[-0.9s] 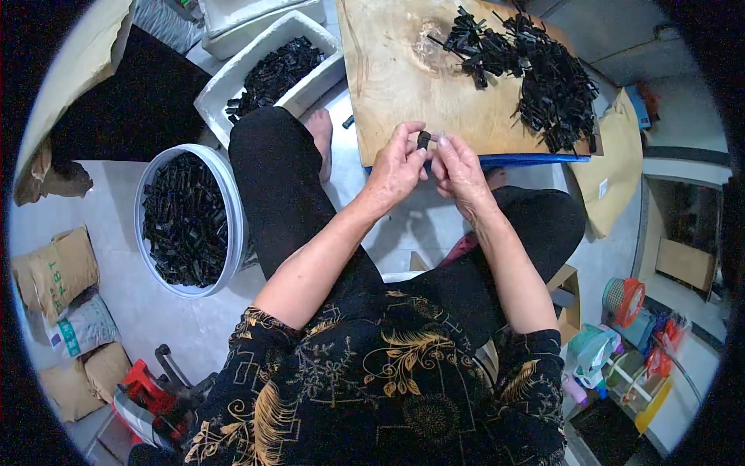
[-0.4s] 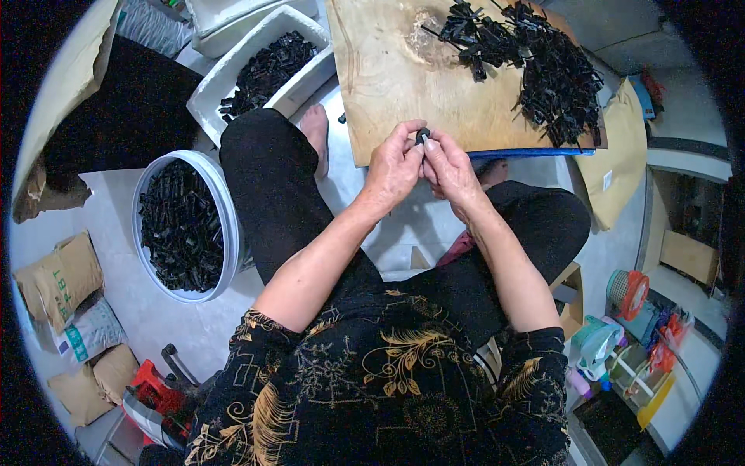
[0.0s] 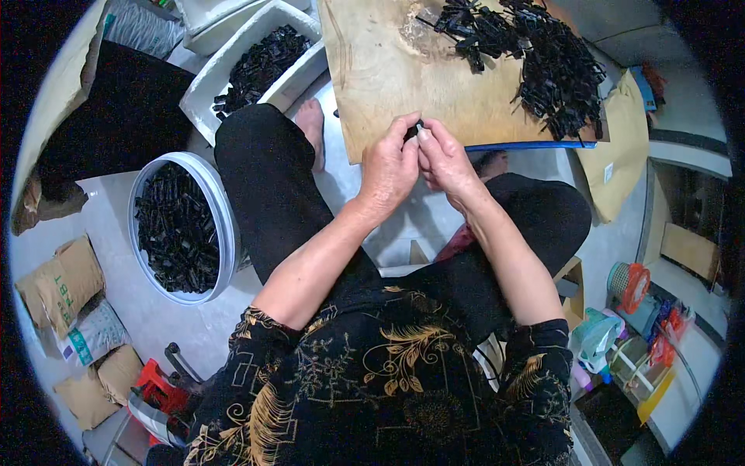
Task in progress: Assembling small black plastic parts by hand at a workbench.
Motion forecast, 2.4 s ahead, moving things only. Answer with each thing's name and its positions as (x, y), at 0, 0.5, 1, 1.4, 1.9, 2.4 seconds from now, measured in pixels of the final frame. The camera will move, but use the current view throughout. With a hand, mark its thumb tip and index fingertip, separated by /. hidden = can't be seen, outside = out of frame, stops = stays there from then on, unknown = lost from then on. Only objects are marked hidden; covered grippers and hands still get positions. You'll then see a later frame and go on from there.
small black plastic part: (414, 129) (417, 131) (418, 131) (413, 132) (396, 111) (395, 119)
thin metal pick tool: hidden hidden hidden hidden (410, 129) (426, 133)
left hand: (414, 141)/(416, 119) (419, 142)/(420, 120) (417, 145)/(420, 124) (412, 144)/(417, 124) (397, 117)/(396, 96) (396, 121)/(394, 105)

